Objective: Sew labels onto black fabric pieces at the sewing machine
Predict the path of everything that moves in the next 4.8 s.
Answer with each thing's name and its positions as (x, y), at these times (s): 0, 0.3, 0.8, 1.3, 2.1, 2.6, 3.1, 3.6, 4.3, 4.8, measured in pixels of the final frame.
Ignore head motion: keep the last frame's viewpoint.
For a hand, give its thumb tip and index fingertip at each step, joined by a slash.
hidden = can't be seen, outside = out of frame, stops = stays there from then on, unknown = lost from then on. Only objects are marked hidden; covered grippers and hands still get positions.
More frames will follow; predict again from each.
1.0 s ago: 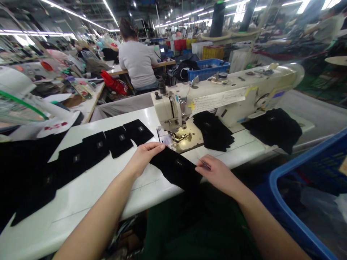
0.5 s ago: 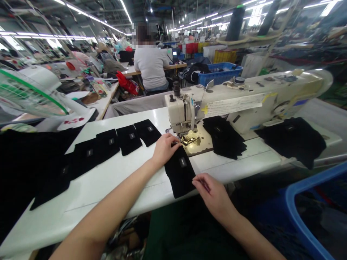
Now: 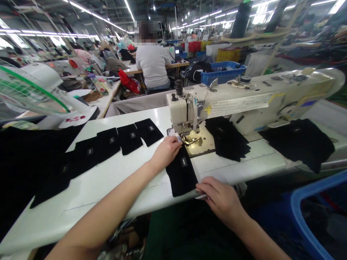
black fabric piece with label: (181, 170) (181, 169) (181, 167) (180, 166) (178, 158) (177, 150) (174, 141) (170, 135) (167, 129) (165, 131)
small metal thread snips: (202, 196) (201, 192) (199, 191) (198, 189) (200, 195) (196, 180) (192, 164) (187, 156) (193, 163) (194, 164)
left hand: (181, 146)/(182, 147) (181, 145)/(183, 144) (180, 144)/(183, 144) (180, 143)/(182, 142) (188, 176)/(193, 168) (186, 166)/(190, 159) (185, 164)/(189, 162) (182, 153)/(185, 152) (179, 146)/(184, 145) (177, 147)/(182, 143)
right hand: (204, 190)/(196, 188) (204, 189)/(195, 187) (203, 191)/(195, 187) (200, 190)/(195, 187) (203, 192)/(193, 184) (198, 179)/(190, 174) (193, 164)/(187, 160) (191, 156)/(185, 152) (197, 164)/(189, 158) (198, 165)/(190, 159)

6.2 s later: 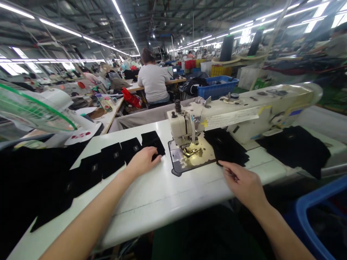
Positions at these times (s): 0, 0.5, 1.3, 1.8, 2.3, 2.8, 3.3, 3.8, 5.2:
black fabric piece with label: (153, 143) (155, 140) (144, 144) stops
black fabric piece with label: (226, 147) (226, 147) (236, 136) (209, 191) (184, 185) (184, 179) stops
small metal thread snips: (232, 174) (241, 163) (270, 152) (239, 172) (217, 193) (219, 188) (219, 188) (214, 182) (206, 200)
left hand: (159, 152)/(158, 154) (166, 145)/(160, 137) (184, 166)/(191, 158) (209, 174)/(207, 164) (184, 157)/(180, 157) (181, 152)/(178, 154) (181, 151)/(179, 155) (176, 153)/(173, 157) (182, 155)/(184, 156)
right hand: (228, 170)/(219, 163) (234, 159)/(227, 153) (259, 144)/(253, 137) (223, 174)/(216, 163) (203, 201)/(202, 192) (207, 190)/(205, 186) (207, 187)/(205, 184) (204, 185)/(203, 180) (208, 199)/(201, 197)

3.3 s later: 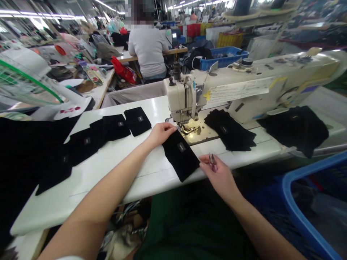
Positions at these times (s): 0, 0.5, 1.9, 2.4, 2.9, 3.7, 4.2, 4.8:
black fabric piece with label: (181, 154) (178, 154) (180, 155) (180, 154) (180, 152) (176, 140) (172, 132) (169, 122)
small metal thread snips: (213, 162) (209, 158) (199, 173) (198, 173) (196, 172) (193, 163) (189, 152) (195, 157)
left hand: (177, 129)/(175, 132) (172, 130)/(169, 134) (179, 133)/(180, 134) (178, 133)/(181, 134) (177, 135)/(181, 133) (185, 163)/(190, 157) (182, 151)/(186, 147) (178, 138)/(182, 136)
right hand: (201, 162)/(200, 159) (198, 160)/(197, 156) (201, 172)/(195, 170) (200, 172)/(194, 169) (201, 172)/(193, 168) (197, 164)/(190, 159) (192, 152)/(186, 148) (199, 158)/(191, 151)

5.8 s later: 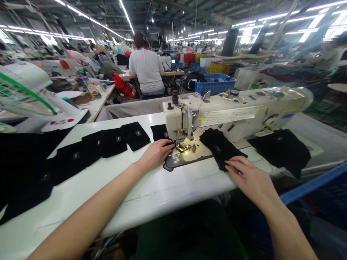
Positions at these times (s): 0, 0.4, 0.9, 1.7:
black fabric piece with label: (161, 135) (148, 129) stops
black fabric piece with label: (223, 149) (226, 152) (202, 182) (176, 174)
small metal thread snips: (237, 171) (249, 169) (250, 216) (235, 143)
left hand: (171, 150)/(176, 147) (154, 141)/(157, 137) (204, 200)/(209, 156) (174, 158)/(173, 152)
right hand: (230, 167)/(225, 163) (238, 162)/(235, 153) (226, 200)/(218, 193) (222, 145)/(227, 140)

